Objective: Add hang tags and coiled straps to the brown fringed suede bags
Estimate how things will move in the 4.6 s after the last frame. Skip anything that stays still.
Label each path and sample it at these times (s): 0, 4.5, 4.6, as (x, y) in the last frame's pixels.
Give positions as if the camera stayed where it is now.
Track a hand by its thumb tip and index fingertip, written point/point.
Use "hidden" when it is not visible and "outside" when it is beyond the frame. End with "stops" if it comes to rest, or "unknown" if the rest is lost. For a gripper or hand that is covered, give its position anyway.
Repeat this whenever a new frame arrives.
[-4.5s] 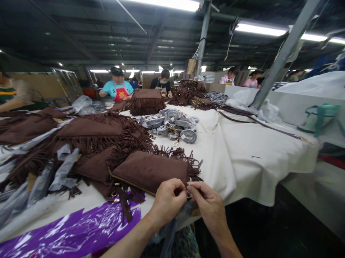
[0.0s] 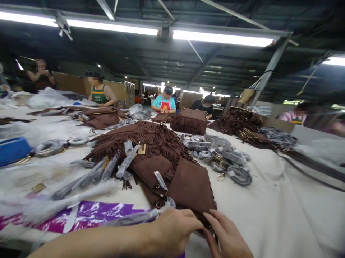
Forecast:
brown fringed suede bag: (191, 188) (221, 200) (221, 200)
left hand: (191, 232)/(205, 232) (175, 240)/outside (171, 234)/(168, 257)
right hand: (204, 226)/(202, 212) outside outside

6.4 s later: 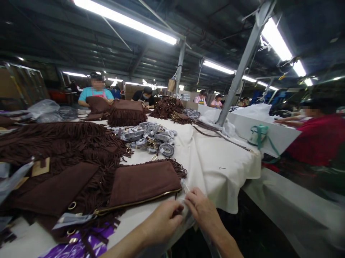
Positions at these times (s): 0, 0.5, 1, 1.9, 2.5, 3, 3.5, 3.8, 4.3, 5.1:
brown fringed suede bag: (146, 182) (143, 192) (141, 198) (143, 197) (143, 196) (144, 198) (144, 198) (145, 198) (145, 198) (140, 198)
left hand: (180, 220)/(184, 223) (158, 226)/(155, 220) outside/(150, 233) (147, 234)/(150, 239) (149, 235)/(151, 236) (146, 243)/(146, 252) (146, 245)/(147, 251) (146, 245)/(147, 251) (147, 245)/(148, 242) (143, 249)/(147, 242)
right hand: (188, 199)/(187, 206) outside/(141, 245) outside (161, 249)/(156, 247) outside (162, 257)/outside (162, 256)/outside (160, 250)/outside (167, 251)/(162, 257) outside

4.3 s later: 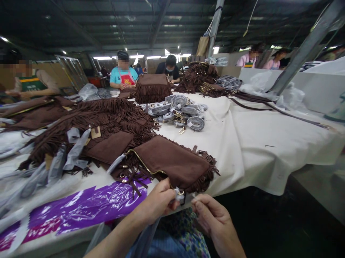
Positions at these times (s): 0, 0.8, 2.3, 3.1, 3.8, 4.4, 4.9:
brown paper hang tag: hidden hidden hidden hidden hidden (209, 229) (192, 200)
left hand: (178, 195)/(178, 194) (175, 197)/(178, 193) (171, 192)/(171, 201) (183, 175)/(185, 183) (187, 196)/(188, 205) (184, 189)/(184, 188) (190, 194)/(196, 189)
right hand: (197, 203)/(191, 207) (177, 205)/(172, 210) (185, 209)/(184, 200) (187, 194)/(186, 201) (195, 192)/(194, 200) (223, 215)/(204, 199) (196, 202)/(193, 197)

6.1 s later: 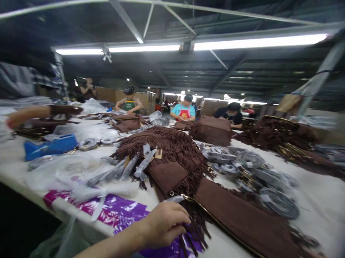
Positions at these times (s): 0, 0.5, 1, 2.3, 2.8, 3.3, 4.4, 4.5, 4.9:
brown fringed suede bag: (240, 216) (240, 216) (240, 216) (240, 216) (240, 216) (252, 218) (241, 203) stops
left hand: (185, 230)/(193, 229) (118, 189)/(122, 183) (114, 190)/(116, 194) (204, 227)/(202, 246) (232, 249)/(235, 244) (215, 189)/(212, 192) (257, 238)/(273, 241) (255, 234)/(272, 240) (260, 234)/(278, 243)

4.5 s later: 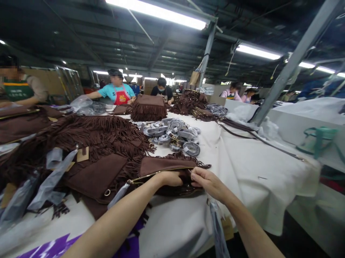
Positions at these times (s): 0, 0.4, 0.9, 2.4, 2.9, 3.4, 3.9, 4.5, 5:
brown fringed suede bag: (167, 168) (168, 169) (168, 169) (168, 172) (169, 172) (170, 173) (171, 176) (170, 178) (167, 179)
coiled plastic-wrapped strap: hidden hidden hidden (176, 124) (175, 125) (161, 136) (168, 170) (169, 172) (168, 174)
left hand: (180, 185)/(189, 180) (183, 182)/(192, 180) (183, 182)/(191, 176) (169, 139)/(174, 138) (170, 138)/(172, 138) (162, 114)/(161, 120) (184, 169)/(189, 168) (185, 175)/(193, 168) (189, 171)/(193, 175)
right hand: (189, 175)/(194, 181) (193, 174)/(195, 179) (197, 182)/(197, 187) (191, 182)/(192, 188) unknown

